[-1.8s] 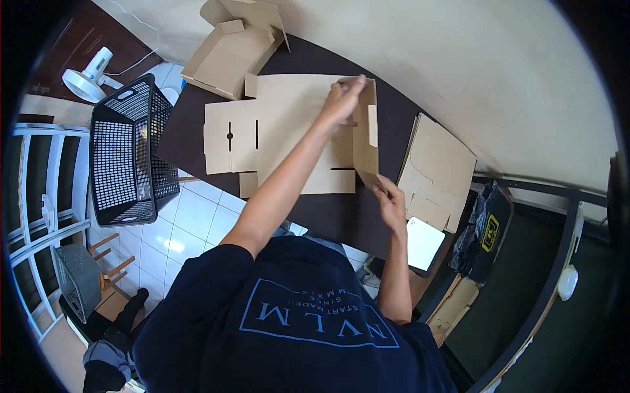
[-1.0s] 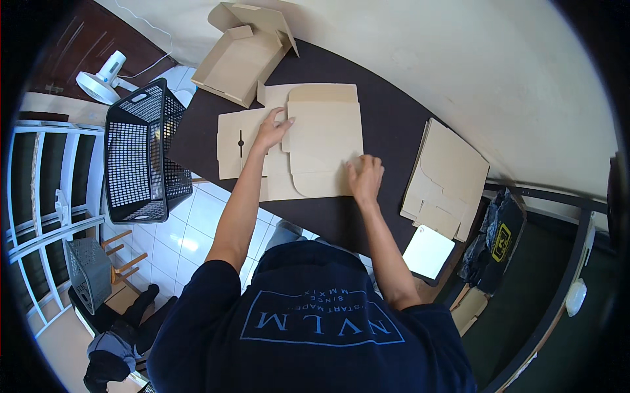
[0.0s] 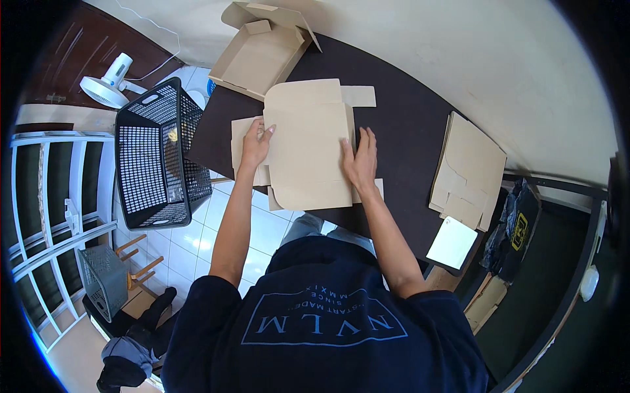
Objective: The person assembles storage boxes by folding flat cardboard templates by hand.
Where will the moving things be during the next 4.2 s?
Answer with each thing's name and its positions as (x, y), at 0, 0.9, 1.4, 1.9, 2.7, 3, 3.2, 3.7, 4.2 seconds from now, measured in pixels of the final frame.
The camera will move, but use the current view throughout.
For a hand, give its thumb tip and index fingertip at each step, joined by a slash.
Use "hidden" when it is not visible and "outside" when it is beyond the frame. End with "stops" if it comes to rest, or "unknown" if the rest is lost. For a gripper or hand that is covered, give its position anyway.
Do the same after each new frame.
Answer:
brown cardboard box template: (308, 147) (304, 148) (310, 148) (328, 148) (358, 144) (356, 142) (360, 141) (371, 154) (358, 158)
left hand: (271, 128)/(266, 122) (273, 128)/(260, 118) (274, 125)/(261, 117) (304, 117)/(294, 111) (304, 134)/(294, 125) (242, 158)/(218, 159) (257, 164)/(249, 165) (318, 226)/(310, 216) (297, 248)/(292, 224)
right hand: (347, 142)/(364, 129) (324, 130)/(347, 115) (337, 152)/(357, 139) (386, 165)/(387, 157) (427, 184)/(429, 179) (436, 168)/(439, 170) (443, 156)/(445, 157) (436, 117)/(445, 110) (405, 224)/(401, 210)

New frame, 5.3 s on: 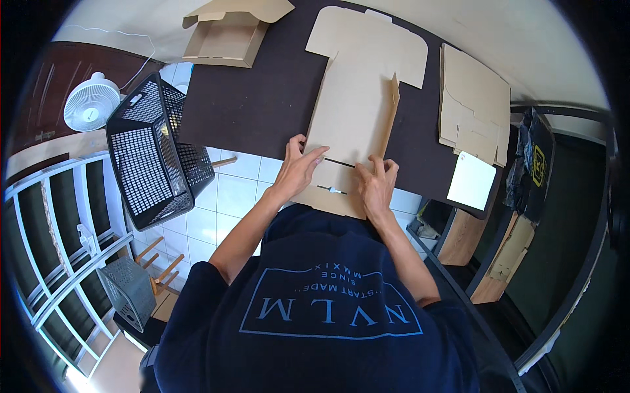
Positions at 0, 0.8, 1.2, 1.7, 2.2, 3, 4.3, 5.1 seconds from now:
brown cardboard box template: (356, 106) (356, 103) (354, 103) (359, 96) (364, 96) (367, 87) stops
left hand: (314, 160)/(325, 148) (311, 166)/(310, 143) (293, 197)/(307, 175) (306, 183)/(305, 176) (321, 181)/(319, 175) (333, 137)/(329, 125) (352, 146)/(354, 137) (326, 51)/(316, 54)
right hand: (364, 179)/(358, 167) (355, 187)/(329, 160) (351, 193)/(333, 156) (346, 183)/(348, 168) (399, 181)/(398, 170) (376, 173)/(392, 150) (374, 143)/(375, 140) (407, 77)/(406, 77)

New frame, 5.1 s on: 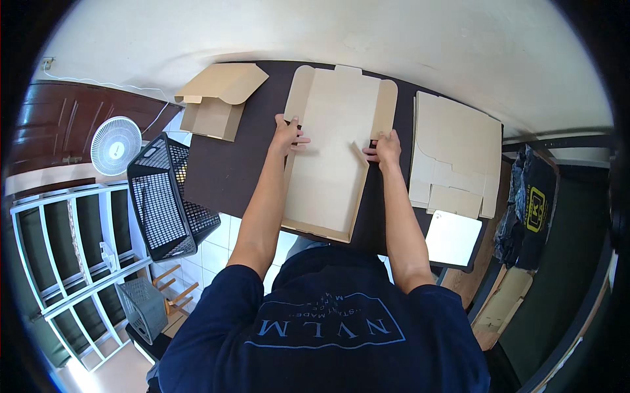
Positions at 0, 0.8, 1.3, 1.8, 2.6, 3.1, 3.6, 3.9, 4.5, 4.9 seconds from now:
brown cardboard box template: (332, 149) (324, 166) (310, 194) (307, 106) (288, 75) (284, 93) stops
brown cardboard box template: (457, 152) (457, 152) (457, 152) (457, 152) (457, 152) (457, 152) (456, 149) (461, 143) (480, 139) (498, 151)
left hand: (297, 118)/(290, 121) (275, 165)/(272, 165) (280, 186)/(278, 181) (275, 105)/(271, 102) (262, 76)/(257, 70) (257, 118)/(250, 109) (310, 184)/(312, 174) (317, 180)/(319, 173) (330, 185)/(333, 181) (334, 214)/(333, 190)
right hand: (380, 133)/(381, 132) (366, 177)/(370, 178) (350, 202)/(357, 195) (342, 103)/(346, 110) (318, 70)/(322, 75) (439, 117)/(444, 118) (486, 166)/(501, 173) (499, 162)/(508, 163) (536, 152)/(536, 148) (579, 196)/(580, 184)

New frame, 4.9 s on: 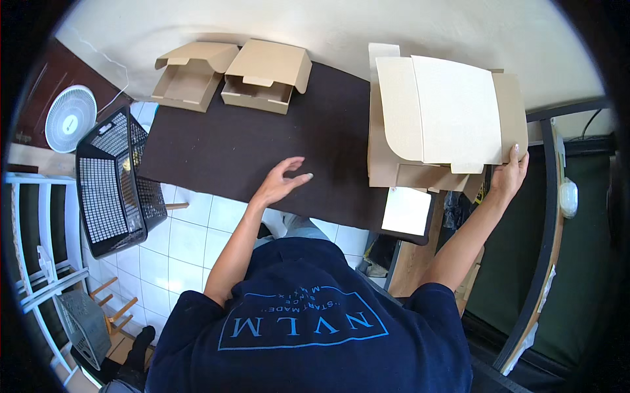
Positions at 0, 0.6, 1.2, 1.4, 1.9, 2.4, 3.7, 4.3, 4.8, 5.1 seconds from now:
brown cardboard box template: (448, 116) (299, 174) (312, 175) (310, 168) (314, 168) (316, 166) (315, 165) (324, 164) stops
left hand: (307, 179)/(303, 160) (250, 168)/(253, 159) (227, 142)/(225, 140) (227, 194)/(213, 186) (257, 225)/(255, 216) (249, 196)/(226, 208) (217, 191)/(224, 196) (276, 172)/(252, 160) (281, 186)/(256, 178) (262, 219)/(241, 214)
right hand: (515, 144)/(513, 139) (379, 195)/(382, 188) (402, 188)/(404, 196) (381, 200)/(395, 197) (316, 210)/(313, 204) (272, 230)/(265, 205) (308, 190)/(306, 179) (328, 228)/(314, 216) (324, 218)/(312, 213) (324, 220)/(312, 212)

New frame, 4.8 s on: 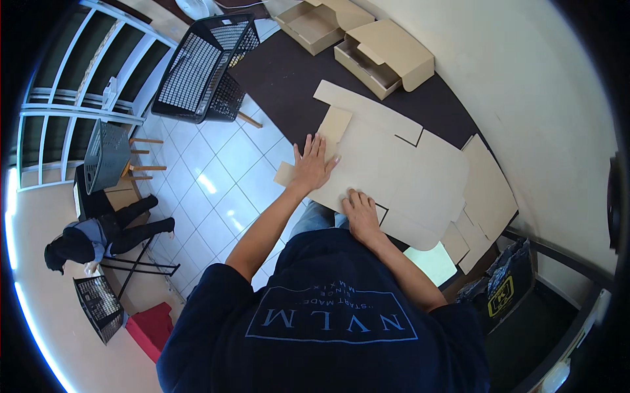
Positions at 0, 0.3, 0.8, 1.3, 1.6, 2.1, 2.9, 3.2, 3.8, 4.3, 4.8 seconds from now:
left hand: (336, 159)/(322, 137) (300, 173)/(287, 157) (289, 181)/(288, 173) (304, 171)/(303, 177) (300, 171)/(305, 176) (299, 178)/(304, 181) (293, 175)/(304, 179) (280, 170)/(279, 160) (318, 98)/(312, 83) (301, 113)/(314, 104) (303, 137)/(312, 123)
right hand: (352, 213)/(345, 201) (351, 215)/(346, 199) (309, 151)/(302, 134) (318, 193)/(314, 181) (321, 195)/(314, 176) (375, 225)/(374, 238) (355, 213)/(359, 204) (428, 179)/(429, 177) (346, 151)/(351, 144) (345, 155)/(350, 151) (304, 131)/(320, 114)

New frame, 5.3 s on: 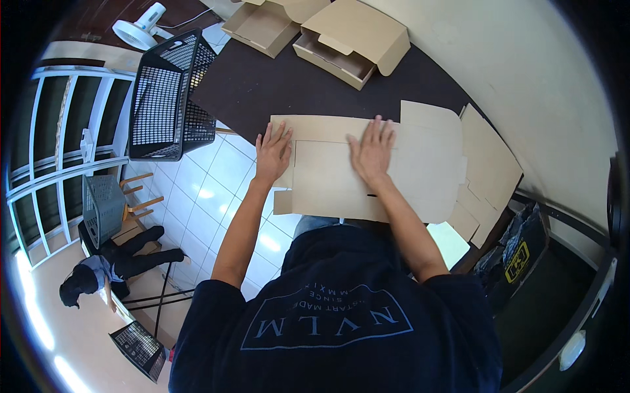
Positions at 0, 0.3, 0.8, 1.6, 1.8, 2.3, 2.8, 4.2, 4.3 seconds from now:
brown cardboard box template: (366, 166) (367, 164) (367, 153) (372, 155) (372, 155) (373, 157) (373, 158) (352, 155) (355, 151)
left hand: (288, 145)/(291, 129) (291, 139)/(290, 123) (312, 110)/(303, 98) (320, 131)/(304, 110) (326, 126)/(314, 106) (357, 136)/(356, 108) (357, 135)/(357, 109) (350, 168)/(353, 152) (314, 142)/(331, 137)
right hand: (350, 138)/(371, 120) (304, 140)/(312, 119) (350, 124)/(351, 105) (346, 129)/(348, 109) (388, 108)/(395, 94) (356, 128)/(371, 111) (357, 124)/(374, 108) (350, 203)/(365, 188) (343, 203)/(354, 185)

